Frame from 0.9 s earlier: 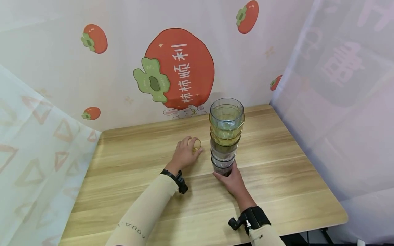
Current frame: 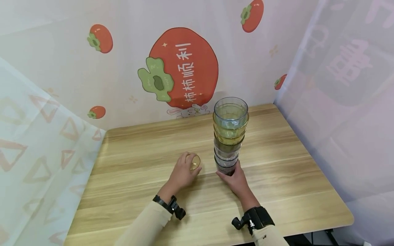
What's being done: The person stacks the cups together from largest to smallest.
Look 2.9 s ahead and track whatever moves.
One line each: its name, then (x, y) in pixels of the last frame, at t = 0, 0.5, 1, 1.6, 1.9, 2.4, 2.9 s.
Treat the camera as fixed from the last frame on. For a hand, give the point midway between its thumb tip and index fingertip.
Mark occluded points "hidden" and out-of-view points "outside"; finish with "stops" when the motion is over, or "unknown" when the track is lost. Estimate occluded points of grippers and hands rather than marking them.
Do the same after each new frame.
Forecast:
clear pale yellow cup: (194, 163) (188, 179) (185, 185) (176, 140) (176, 111) (230, 98) (233, 107)
left hand: (196, 162) (191, 179) (186, 188) (178, 141) (172, 113) (223, 105) (227, 111)

